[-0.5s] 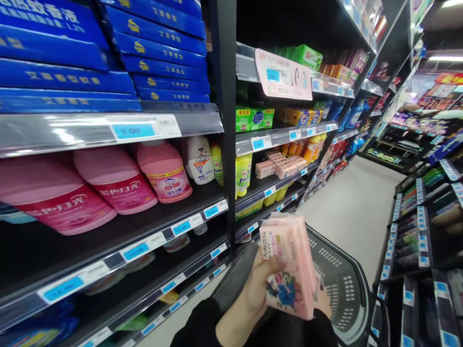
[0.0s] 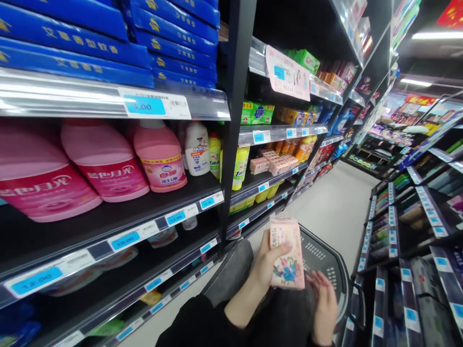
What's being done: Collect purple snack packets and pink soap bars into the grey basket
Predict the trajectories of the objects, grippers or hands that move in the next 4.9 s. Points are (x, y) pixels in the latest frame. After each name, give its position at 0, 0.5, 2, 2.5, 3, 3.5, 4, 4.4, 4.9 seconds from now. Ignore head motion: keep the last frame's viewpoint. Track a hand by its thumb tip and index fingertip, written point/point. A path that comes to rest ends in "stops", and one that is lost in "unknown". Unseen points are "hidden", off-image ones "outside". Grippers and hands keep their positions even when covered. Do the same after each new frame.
pink soap bar: (296, 241) (322, 268) hidden (297, 246) stops
pink soap bar: (285, 254) (305, 252) (265, 221) (264, 226) stops
left hand: (292, 244)/(283, 229) (310, 261)/(307, 238) (267, 222)/(270, 221) (266, 225)/(268, 228) stops
right hand: (324, 281)/(319, 271) (318, 277)/(321, 253) unknown

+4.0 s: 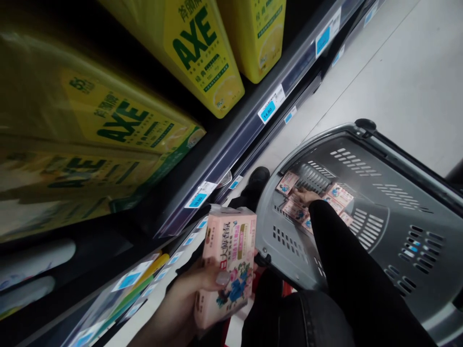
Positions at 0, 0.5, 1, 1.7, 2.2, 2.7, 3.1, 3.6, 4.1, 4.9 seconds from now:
pink soap bar: (226, 266) (230, 265) (234, 264) (234, 266) (233, 265) (245, 263) (253, 262) (264, 273) (276, 269) (276, 269)
left hand: (230, 274)/(253, 240) (236, 274)/(252, 239) (239, 278)/(253, 239) (237, 285)/(247, 251) (236, 275)/(252, 236) unknown

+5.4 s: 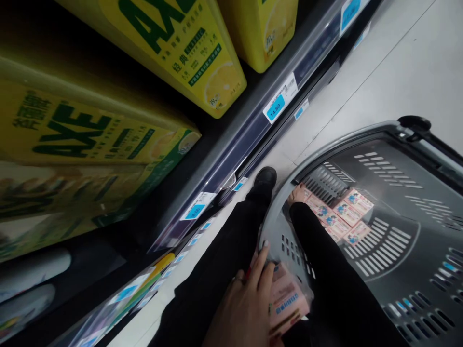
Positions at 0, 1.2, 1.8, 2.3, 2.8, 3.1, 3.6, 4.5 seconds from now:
pink soap bar: (287, 299) (277, 292) (275, 292) (275, 295) (279, 296) (280, 297) (277, 281) outside
left hand: (271, 337)/(272, 267) (258, 325)/(270, 262) (256, 325)/(268, 264) (258, 325)/(272, 262) (264, 330)/(271, 264) (267, 327)/(274, 270) (282, 330)/(280, 251) unknown
right hand: (284, 190)/(286, 180) (347, 236)/(367, 221) (342, 228)/(357, 217) (324, 209)/(325, 205) (306, 193)/(306, 186) (302, 194)/(305, 188) (321, 209)/(315, 202) outside

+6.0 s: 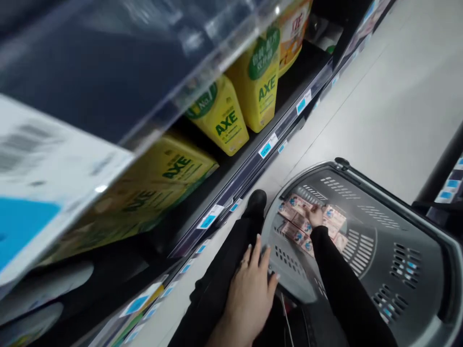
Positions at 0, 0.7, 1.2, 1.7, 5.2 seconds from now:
left hand: (272, 273)/(270, 247) (271, 281)/(276, 250) (272, 284)/(277, 248) (276, 282)/(277, 250) unknown

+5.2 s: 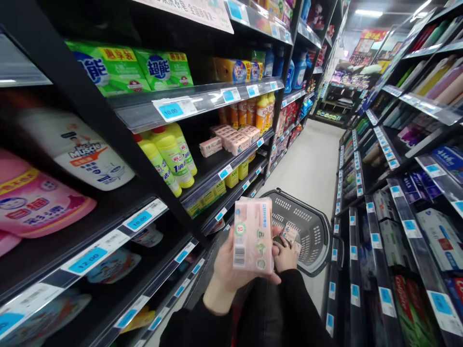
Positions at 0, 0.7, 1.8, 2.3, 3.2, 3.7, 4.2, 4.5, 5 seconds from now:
pink soap bar: (252, 235) (243, 254) (268, 241) (271, 251) (283, 217) (276, 225) stops
left hand: (234, 221)/(273, 223) (265, 274)/(255, 225) (275, 239)/(280, 241) (272, 295)/(280, 245) (256, 212)/(251, 202) (258, 207)/(256, 203) stops
right hand: (275, 248)/(273, 241) (277, 249)/(277, 239) (297, 246)/(292, 239) (285, 262)/(285, 249) (288, 229)/(291, 223) (279, 231)/(282, 226) stops

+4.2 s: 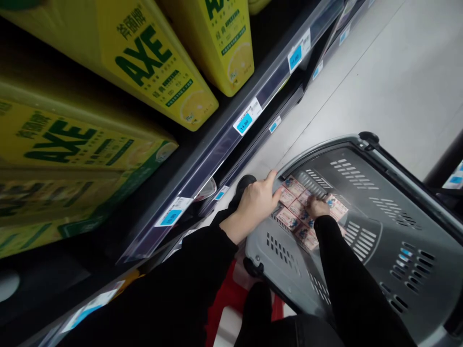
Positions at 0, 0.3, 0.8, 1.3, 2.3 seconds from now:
right hand: (307, 206)/(313, 200) (307, 206)/(313, 196) (304, 203)/(314, 194) (307, 194)/(314, 188) (311, 198)/(313, 196)

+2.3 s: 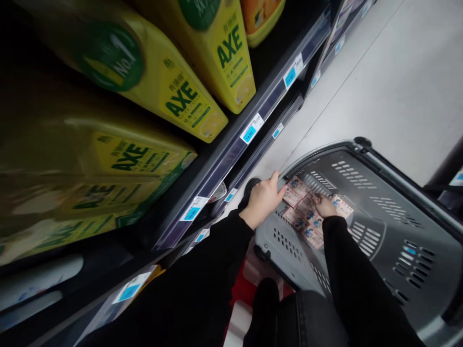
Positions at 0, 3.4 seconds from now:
right hand: (314, 198)/(316, 196) outside

